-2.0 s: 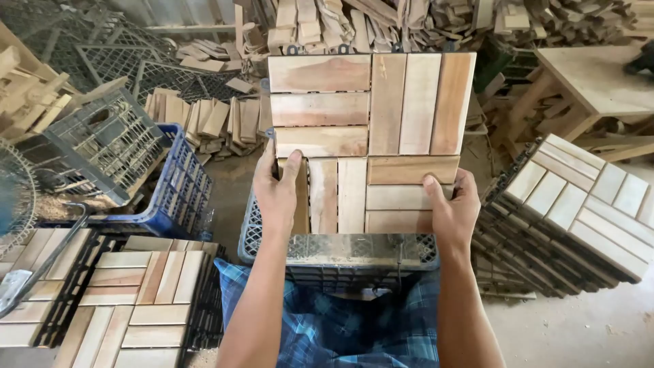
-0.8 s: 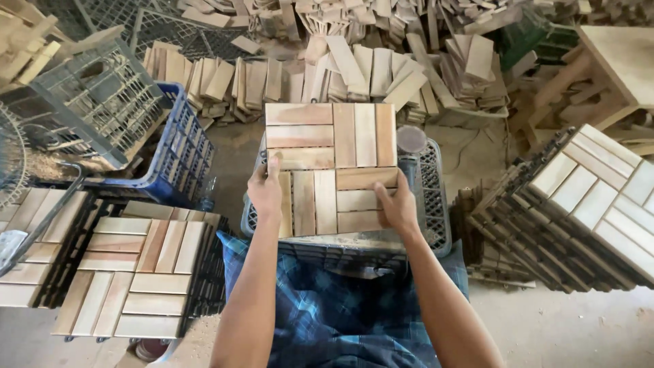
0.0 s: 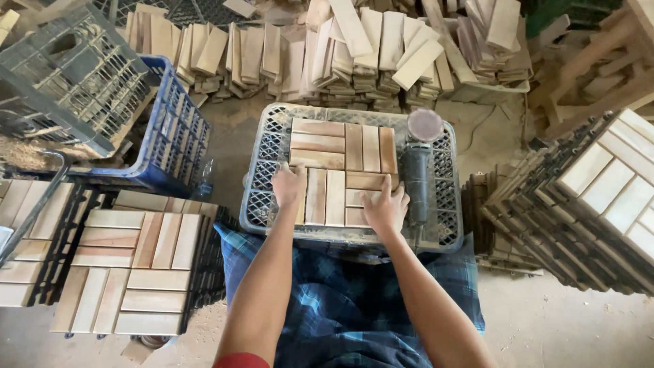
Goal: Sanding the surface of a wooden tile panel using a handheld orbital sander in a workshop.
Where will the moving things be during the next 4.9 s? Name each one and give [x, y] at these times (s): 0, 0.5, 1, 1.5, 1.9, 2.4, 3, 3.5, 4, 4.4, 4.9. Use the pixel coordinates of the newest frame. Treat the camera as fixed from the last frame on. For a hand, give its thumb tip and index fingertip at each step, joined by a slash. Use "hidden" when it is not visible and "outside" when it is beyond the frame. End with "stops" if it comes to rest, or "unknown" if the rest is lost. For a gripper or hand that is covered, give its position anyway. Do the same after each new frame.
wooden slat deck tile: [344, 171] [346, 175] [350, 176] [353, 180] [357, 181] stops
handheld electric disc sander: [419, 172] [419, 172] [420, 165] [422, 171] [400, 180] [405, 187] [420, 185] [419, 190] [427, 189] [425, 190] [388, 197]
left hand: [297, 165]/[292, 169] [321, 186]/[299, 170] [327, 190]/[304, 174] [337, 196]/[324, 175] [345, 195]/[331, 174] [346, 198]/[331, 175] [346, 202]/[333, 176] [347, 202]/[333, 177] [346, 202]/[332, 178] [348, 202]/[333, 177] [354, 203]/[337, 179]
right hand: [363, 197]/[390, 178] [364, 200]/[382, 180] [402, 180]/[433, 165] [410, 177]/[430, 172] [390, 188]/[399, 185] [416, 172]/[410, 176] [445, 168]/[423, 171] [443, 169]/[415, 171] [453, 160]/[423, 165] [401, 173]/[433, 150] [370, 189]/[388, 159]

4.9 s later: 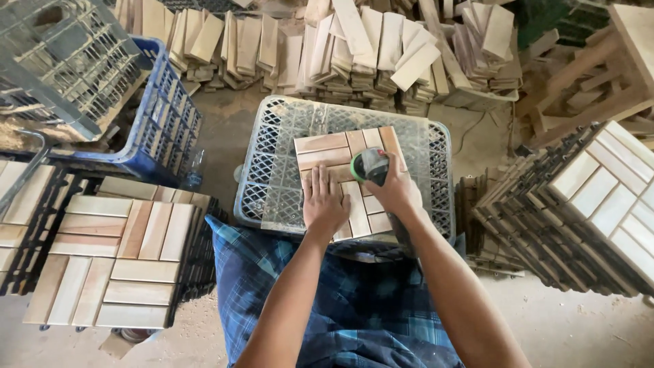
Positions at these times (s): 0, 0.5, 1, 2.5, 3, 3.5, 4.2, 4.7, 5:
handheld electric disc sander: [388, 191] [402, 186] [417, 187] [409, 177] [403, 174] [403, 170] [379, 168] [383, 161] [379, 155]
right hand: [366, 184]/[385, 155] [379, 177]/[403, 155] [397, 175]/[421, 155] [390, 166]/[413, 146] [382, 164]/[404, 142] [382, 159]/[404, 137] [358, 157]/[373, 132] [363, 150]/[379, 127] [361, 145]/[377, 122]

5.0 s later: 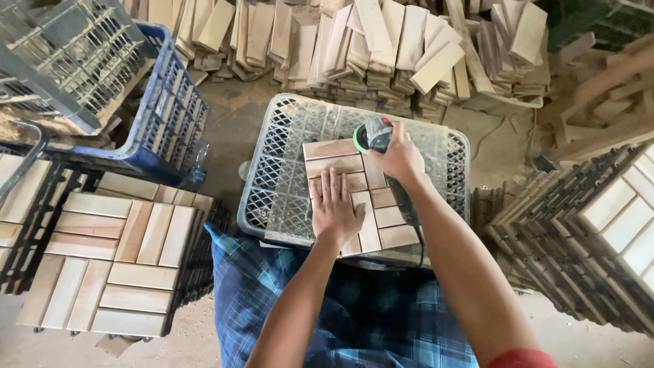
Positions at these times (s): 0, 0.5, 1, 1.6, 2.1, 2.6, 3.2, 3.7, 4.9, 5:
handheld electric disc sander: [391, 164] [415, 158] [419, 165] [397, 160] [401, 158] [402, 161] [402, 158] [396, 175] [405, 196] [393, 199]
right hand: [373, 152]/[391, 128] [399, 142]/[423, 125] [402, 148]/[426, 128] [379, 145]/[400, 124] [384, 143]/[406, 121] [386, 147]/[405, 123] [381, 145]/[402, 124] [377, 161]/[396, 139] [384, 185]/[408, 162] [368, 190]/[389, 163]

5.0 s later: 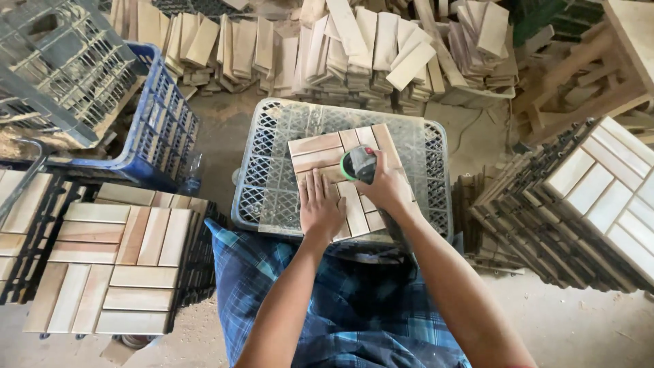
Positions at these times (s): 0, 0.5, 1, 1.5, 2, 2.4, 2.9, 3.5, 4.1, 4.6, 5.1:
handheld electric disc sander: [379, 189] [385, 182] [414, 187] [404, 176] [390, 163] [387, 159] [375, 151] [373, 153] [376, 153] [396, 144] [367, 155]
right hand: [355, 182]/[373, 155] [363, 176]/[382, 148] [394, 176]/[417, 156] [383, 165]/[406, 145] [373, 151]/[391, 131] [370, 146]/[388, 126] [359, 140]/[374, 118] [356, 143]/[370, 120] [357, 143]/[373, 120] [378, 131]/[400, 109] [348, 145]/[364, 117]

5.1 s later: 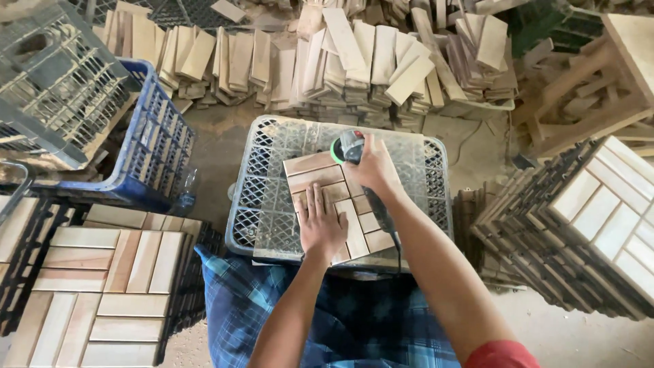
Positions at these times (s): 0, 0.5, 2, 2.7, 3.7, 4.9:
handheld electric disc sander: [367, 175] [376, 176] [386, 215] [407, 218] [399, 204] [401, 195]
left hand: [345, 215]/[325, 190] [344, 214]/[325, 189] [350, 227]/[330, 201] [350, 226]/[331, 198] [351, 226]/[331, 199] [357, 228]/[334, 198]
right hand: [347, 164]/[363, 135] [356, 164]/[374, 139] [358, 209]/[382, 178] [384, 207]/[408, 184] [380, 193]/[399, 168] [379, 187]/[402, 162]

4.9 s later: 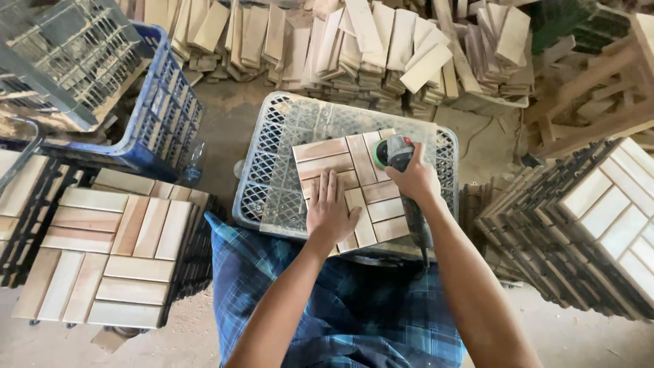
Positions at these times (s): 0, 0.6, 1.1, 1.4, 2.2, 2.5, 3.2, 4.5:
handheld electric disc sander: [408, 181] [386, 183] [392, 166] [378, 168] [376, 162] [399, 153] [396, 159] [411, 201]
left hand: [361, 210]/[341, 180] [353, 191]/[330, 167] [354, 192]/[331, 167] [353, 192]/[331, 168] [355, 193]/[331, 168] [357, 195]/[332, 168] [357, 194]/[333, 168] [353, 203]/[330, 174]
right hand: [387, 171]/[412, 148] [365, 172]/[382, 142] [375, 154]/[392, 131] [362, 157]/[373, 127] [357, 149]/[372, 122] [383, 139]/[406, 119] [374, 147]/[396, 124] [394, 187]/[418, 167]

